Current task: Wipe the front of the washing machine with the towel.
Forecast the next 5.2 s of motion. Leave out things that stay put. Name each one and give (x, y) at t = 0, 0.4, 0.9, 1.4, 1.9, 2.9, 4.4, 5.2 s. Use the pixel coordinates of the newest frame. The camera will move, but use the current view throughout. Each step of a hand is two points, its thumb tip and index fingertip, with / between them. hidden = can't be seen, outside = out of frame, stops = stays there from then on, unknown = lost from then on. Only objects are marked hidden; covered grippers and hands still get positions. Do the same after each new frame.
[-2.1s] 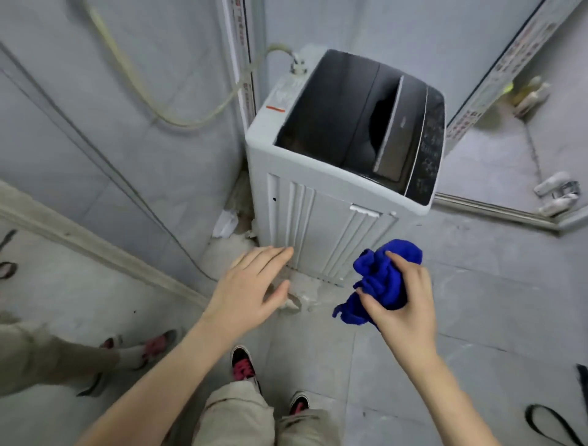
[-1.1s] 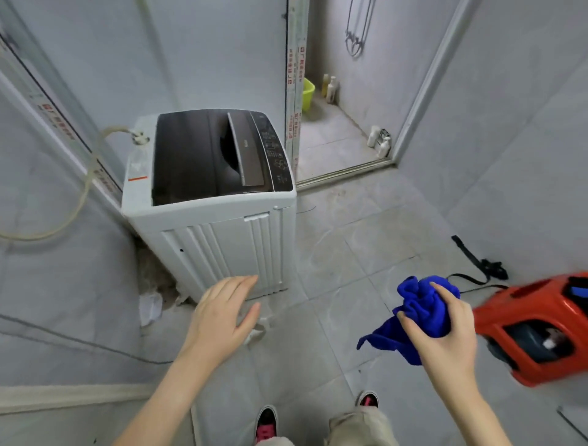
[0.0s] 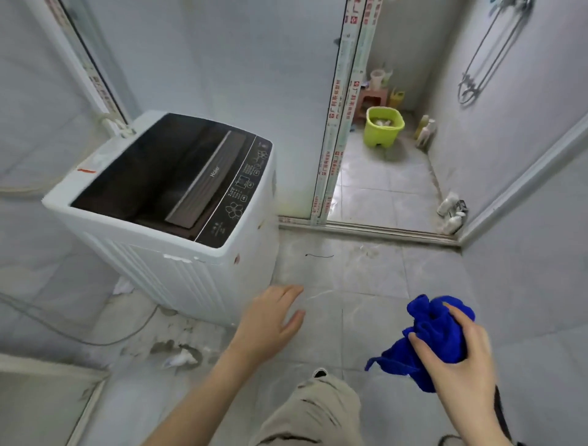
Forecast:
blue towel: (430, 338) (403, 203) (369, 161) (313, 174) (277, 193) (275, 185) (274, 224) (267, 202)
left hand: (302, 310)/(301, 291) (310, 227)/(302, 217) (337, 209)/(319, 212) (289, 207)/(271, 193) (254, 209)/(240, 200) (256, 209)/(240, 201) (249, 229)/(246, 215) (248, 229)/(245, 216)
right hand: (410, 338)/(437, 305) (390, 216)/(398, 184) (367, 174)/(358, 148) (309, 179)/(304, 162) (275, 183)/(275, 171) (277, 166)/(278, 166) (274, 212)/(270, 210) (267, 187)/(268, 184)

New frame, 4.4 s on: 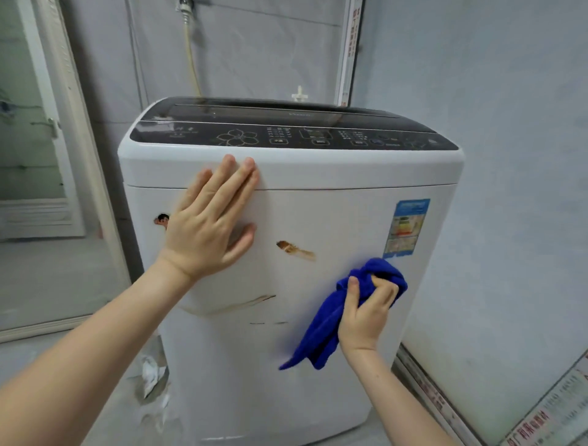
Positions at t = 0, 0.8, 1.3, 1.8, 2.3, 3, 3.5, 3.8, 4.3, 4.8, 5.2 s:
blue towel: (342, 302) (343, 218) (362, 222) (375, 229) (350, 224) (304, 222) (302, 233) (296, 296) (280, 313) (279, 301) (254, 310)
left hand: (249, 214)/(249, 163) (250, 214)/(249, 165) (249, 214)/(248, 165) (249, 216)/(251, 168) (201, 212)/(180, 152) (208, 215)/(177, 155) (207, 217)/(175, 156) (206, 217)/(176, 157) (204, 218)/(177, 159) stops
right hand: (355, 272)/(363, 278) (359, 182)/(371, 186) (378, 181)/(412, 177) (389, 195)/(398, 196) (366, 188)/(376, 185) (314, 186)/(327, 183) (308, 199)/(322, 196) (301, 265)/(321, 258) (290, 276)/(307, 272) (266, 297)/(305, 262) (235, 299)/(302, 275)

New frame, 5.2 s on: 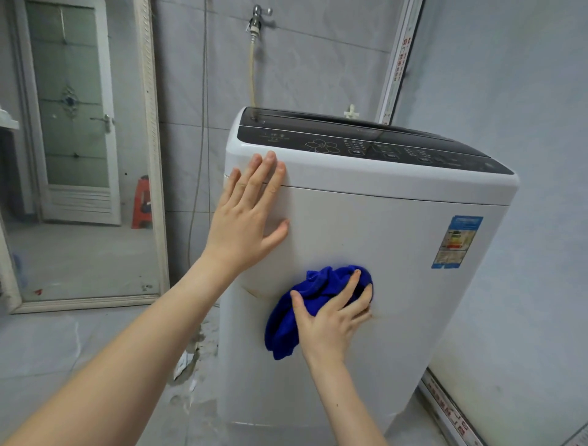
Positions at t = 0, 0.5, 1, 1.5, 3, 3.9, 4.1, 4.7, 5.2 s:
blue towel: (312, 299) (303, 269) (311, 267) (381, 319) (309, 303) (310, 310) (289, 354) (257, 329) (248, 342)
left hand: (282, 214)/(275, 161) (271, 213)/(274, 164) (272, 215)/(272, 168) (279, 237)/(273, 203) (263, 326)/(225, 282) (250, 330)/(222, 286) (248, 324)/(222, 285) (234, 320)/(222, 288) (240, 323)/(221, 286)
right hand: (297, 287)/(357, 273) (316, 243)/(340, 231) (326, 241)/(348, 231) (398, 297)/(415, 284) (306, 295)/(321, 280) (307, 283)/(325, 269) (293, 325)/(307, 311) (260, 308)/(273, 291) (258, 323)/(262, 300)

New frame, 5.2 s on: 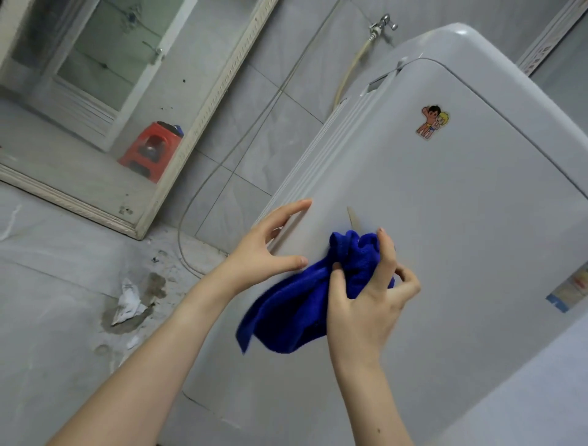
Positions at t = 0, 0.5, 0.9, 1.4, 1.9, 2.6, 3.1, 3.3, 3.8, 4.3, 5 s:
blue towel: (317, 285) (339, 254) (325, 276) (350, 243) (371, 245) (360, 256) (279, 343) (307, 285) (285, 318) (280, 334) (293, 374)
left hand: (306, 261)/(311, 202) (302, 257)/(311, 202) (304, 238)/(311, 201) (295, 222)/(299, 199) (292, 249)/(290, 210) (272, 265)/(276, 234) (274, 268)/(279, 236) (274, 271)/(277, 237) (269, 299)/(271, 248) (264, 313)/(263, 260) (288, 327)/(267, 263)
right hand: (336, 268)/(375, 234) (367, 211)/(401, 198) (345, 242)/(369, 232) (367, 204)/(390, 193) (385, 204)/(406, 190) (366, 220)/(388, 204) (276, 320)/(296, 306) (327, 250)/(350, 242) (303, 286)/(325, 283) (298, 309)/(321, 306) (311, 359)/(337, 363)

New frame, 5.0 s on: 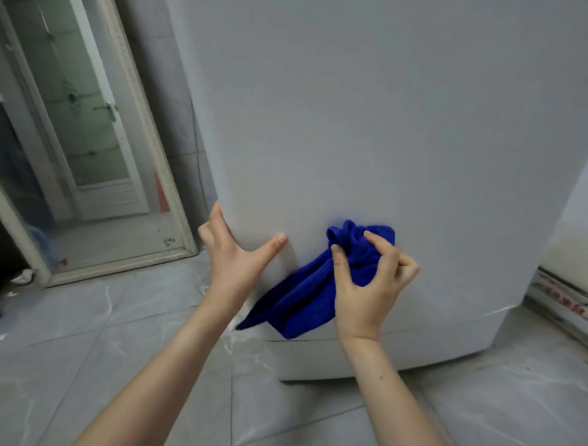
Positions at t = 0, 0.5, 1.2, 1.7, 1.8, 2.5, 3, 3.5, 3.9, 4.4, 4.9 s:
blue towel: (323, 274) (353, 263) (371, 332) (368, 323) (365, 297) (271, 236) (339, 260) (411, 243) (434, 266) (447, 301) (455, 301)
left hand: (289, 239)/(232, 198) (298, 225)/(286, 178) (321, 237)/(310, 193) (261, 235)/(241, 197) (256, 232)/(235, 196) (223, 212)/(196, 169) (288, 231)/(277, 192) (374, 222)/(357, 172) (374, 218)/(366, 170) (389, 215)/(394, 169) (391, 217)/(395, 172)
right hand: (334, 251)/(363, 238) (369, 232)/(399, 225) (406, 299)/(418, 308) (398, 292)/(413, 302) (386, 268)/(402, 275) (282, 212)/(310, 203) (348, 235)/(371, 231) (435, 205)/(454, 206) (461, 233)/(473, 240) (489, 260)/(503, 266) (525, 269)/(509, 281)

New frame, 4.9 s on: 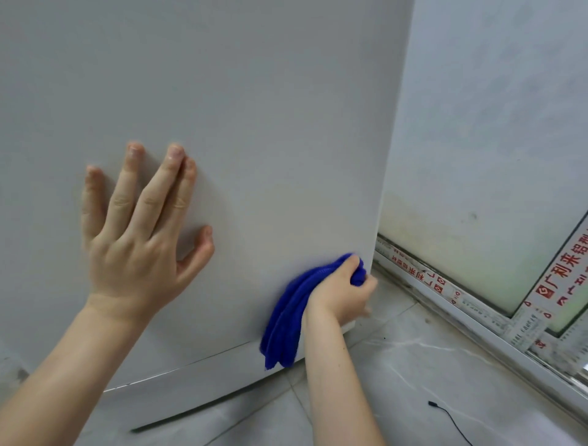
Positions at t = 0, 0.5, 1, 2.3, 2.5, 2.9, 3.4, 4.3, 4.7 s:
blue towel: (303, 296) (314, 289) (318, 293) hidden hidden (85, 407) (137, 417) (324, 349) (337, 330)
left hand: (197, 215)/(177, 158) (199, 220)/(180, 157) (200, 223)/(178, 159) (80, 245)/(96, 205) (59, 272)/(79, 232) (0, 312)/(34, 273) (41, 311)/(73, 272) (191, 274)/(215, 248) (192, 276)/(217, 250)
right hand: (358, 254)/(349, 267) (370, 245)/(361, 259) (375, 253)/(363, 265) unknown

